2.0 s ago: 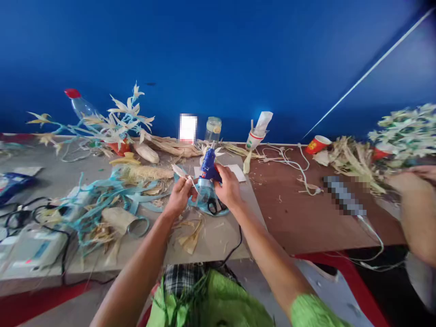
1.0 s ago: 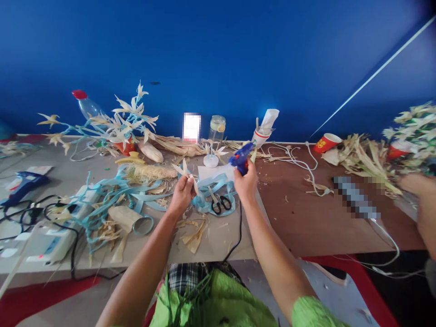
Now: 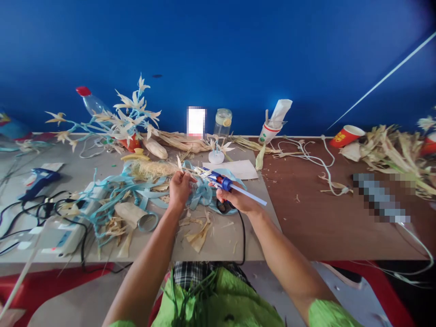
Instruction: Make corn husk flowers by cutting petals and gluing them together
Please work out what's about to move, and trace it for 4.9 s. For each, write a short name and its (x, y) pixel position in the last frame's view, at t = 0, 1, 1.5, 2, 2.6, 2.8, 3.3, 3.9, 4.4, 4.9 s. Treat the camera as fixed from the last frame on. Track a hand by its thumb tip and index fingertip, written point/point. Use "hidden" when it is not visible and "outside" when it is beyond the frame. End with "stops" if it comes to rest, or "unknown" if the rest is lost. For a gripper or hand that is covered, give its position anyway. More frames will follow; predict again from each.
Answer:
small corn husk flower: (181, 167) (182, 167) (180, 168) (178, 168) (178, 169) (178, 169) (177, 168) (176, 169) (174, 168) (171, 169)
left hand: (190, 173)/(190, 180) (188, 173)/(190, 177) (188, 173)/(188, 180) (185, 173)/(186, 178) (185, 172)/(186, 178) (185, 173)/(186, 179) (185, 173)/(186, 178) (183, 172)/(184, 177) stops
right hand: (215, 191)/(211, 187) (218, 186)/(211, 189) (212, 194)/(209, 193) (214, 189)/(208, 192) (214, 187)/(209, 193) (214, 187)/(208, 192) (212, 188)/(209, 195) stops

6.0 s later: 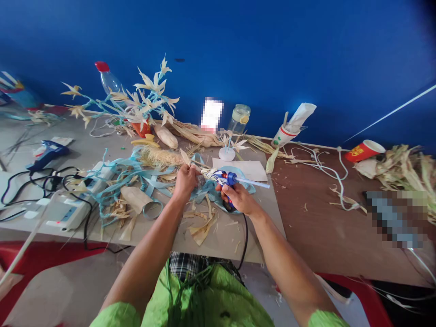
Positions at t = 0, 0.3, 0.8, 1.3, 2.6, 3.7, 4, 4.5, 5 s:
blue hot glue gun: (228, 180) (228, 179) (228, 179) (232, 176) (261, 168) stops
small corn husk flower: (187, 160) (186, 160) (182, 159) (181, 159) (202, 162) (209, 165) (212, 166) (214, 165) (214, 162)
left hand: (195, 165)/(195, 171) (194, 165)/(194, 171) (192, 163)/(192, 168) (190, 161)/(191, 167) (213, 170)/(211, 179) (216, 173)/(211, 182) (217, 176)/(213, 182) (217, 176)/(217, 181) (214, 173)/(216, 168)
right hand: (223, 185)/(218, 190) (223, 185)/(218, 191) (225, 184)/(219, 191) (227, 182)/(221, 189) (229, 172)/(228, 169) (218, 174)/(219, 173) (217, 175)/(219, 177) (237, 163)/(235, 167) (243, 162)/(242, 166)

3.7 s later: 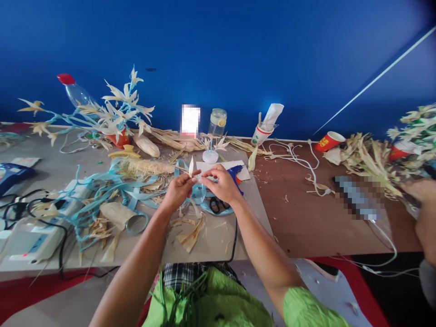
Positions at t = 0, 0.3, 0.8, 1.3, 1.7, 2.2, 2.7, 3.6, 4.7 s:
small corn husk flower: (191, 171) (195, 171) (196, 170) (195, 167) (200, 174) (212, 181) (214, 185) (213, 182) (209, 181)
left hand: (198, 179)/(195, 187) (200, 181)/(198, 187) (200, 180)/(202, 186) (196, 178)/(198, 173) (202, 184)/(199, 182) (207, 191)/(204, 174) (208, 194)/(207, 182) (207, 192)/(206, 187) (205, 188)/(204, 184)
right hand: (201, 179)/(202, 178) (200, 180)/(202, 182) (217, 167)/(217, 170) (223, 165)/(223, 168) (220, 166)/(221, 170) (222, 165)/(223, 170) (218, 167)/(218, 175) (217, 167)/(218, 176) (221, 165)/(220, 171)

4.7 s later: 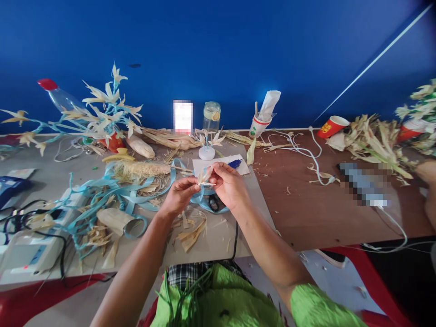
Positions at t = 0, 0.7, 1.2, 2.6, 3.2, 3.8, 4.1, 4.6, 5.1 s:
small corn husk flower: (203, 180) (186, 169) (184, 167) (184, 169) (185, 171) (188, 172) (191, 173) stops
black-handled scissors: (215, 202) (215, 202) (214, 203) (262, 234) (218, 179) (224, 183) stops
left hand: (200, 188)/(199, 183) (188, 178)/(186, 176) (184, 175)/(183, 174) (185, 178)/(184, 176) (186, 176)/(185, 174) stops
right hand: (215, 163)/(214, 169) (220, 160)/(217, 163) (219, 194)/(218, 196) (267, 239)/(252, 227) (226, 189)/(219, 180) (230, 194)/(222, 185) (230, 196)/(222, 187) (231, 196)/(221, 189) (229, 189)/(221, 184)

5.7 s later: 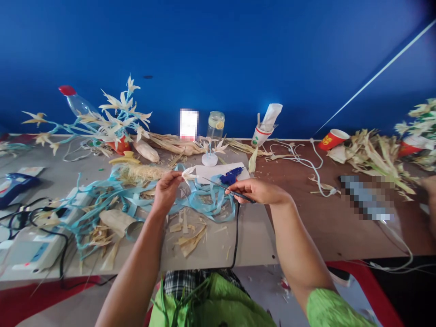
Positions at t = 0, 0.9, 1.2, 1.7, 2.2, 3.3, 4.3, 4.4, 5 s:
small corn husk flower: (187, 174) (193, 179) (194, 179) (195, 180) (191, 178) (208, 183) (200, 179) (196, 176) (192, 173)
black-handled scissors: (226, 189) (228, 194) (229, 195) (229, 195) (231, 197) (228, 167) (225, 172) (221, 174) (206, 185)
left hand: (182, 178)/(184, 176) (188, 181)/(190, 181) (189, 181)/(191, 181) (189, 182)/(191, 182) (188, 180)/(188, 179) (202, 187)/(201, 184) (198, 183)/(195, 180) (196, 182)/(194, 180) (195, 181)/(191, 180)
right hand: (235, 198)/(224, 194) (236, 204)/(226, 200) (236, 204)/(225, 200) (236, 204)/(225, 200) (239, 206)/(228, 201) (217, 175)/(225, 162) (217, 176)/(220, 167) (214, 180)/(217, 169) (200, 193)/(199, 181)

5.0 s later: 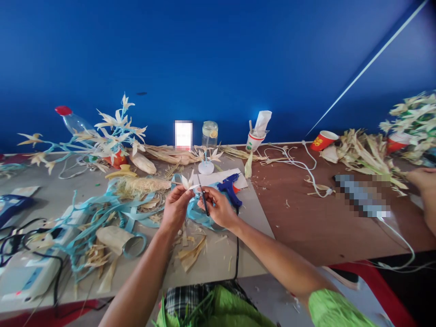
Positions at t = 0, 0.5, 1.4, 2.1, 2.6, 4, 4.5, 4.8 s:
small corn husk flower: (189, 183) (190, 184) (190, 185) (190, 185) (190, 185) (177, 182) (174, 182) (171, 180)
left hand: (192, 192)/(189, 190) (193, 193)/(191, 192) (192, 192)/(190, 191) (192, 192)/(191, 191) (192, 192)/(190, 191) (183, 190)/(181, 190) (178, 187)/(177, 190) (179, 189)/(176, 190)
right hand: (197, 203)/(196, 191) (196, 204)/(195, 192) (196, 203)/(196, 192) (196, 203)/(195, 192) (196, 203)/(196, 191) (210, 199)/(210, 186) (208, 200)/(211, 194) (207, 200)/(210, 193)

